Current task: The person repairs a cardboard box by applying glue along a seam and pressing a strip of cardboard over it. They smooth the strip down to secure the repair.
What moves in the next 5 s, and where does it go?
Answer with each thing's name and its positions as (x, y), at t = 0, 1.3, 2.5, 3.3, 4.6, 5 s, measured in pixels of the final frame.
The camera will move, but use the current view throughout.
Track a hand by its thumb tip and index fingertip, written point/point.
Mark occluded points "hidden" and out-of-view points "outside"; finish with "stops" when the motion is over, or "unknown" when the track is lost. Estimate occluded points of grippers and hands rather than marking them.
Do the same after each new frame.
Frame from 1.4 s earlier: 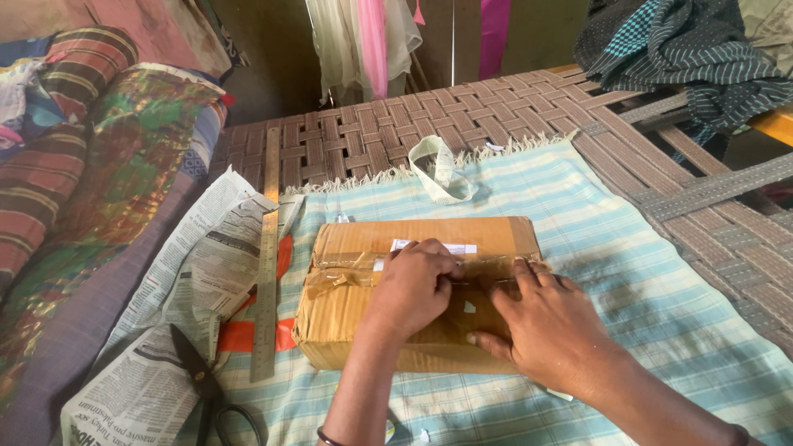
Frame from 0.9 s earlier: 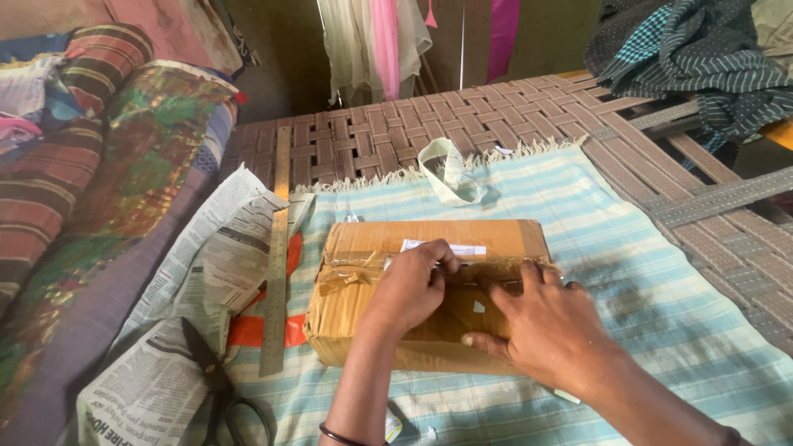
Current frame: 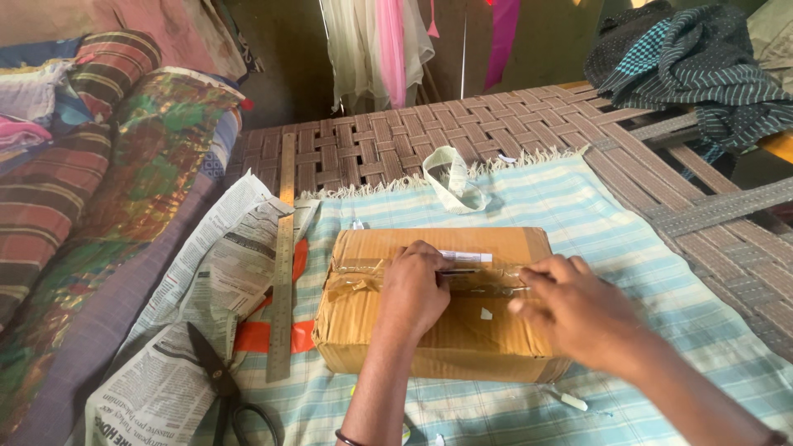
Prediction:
brown cardboard box: (441, 302) (439, 302) (454, 303) (456, 305) stops
taped cardboard strip: (444, 280) (443, 278) (452, 278) (451, 279) (461, 283) (462, 285)
left hand: (438, 279)/(448, 267) (429, 283)/(446, 267) (337, 284)/(357, 241) (378, 280)/(327, 244) (345, 288)/(344, 275) (339, 288)/(340, 279)
right hand: (514, 310)/(525, 279) (516, 324)/(552, 266) (463, 285)/(455, 282) (466, 287)/(454, 282) (403, 283)/(389, 270) (405, 284)/(390, 267)

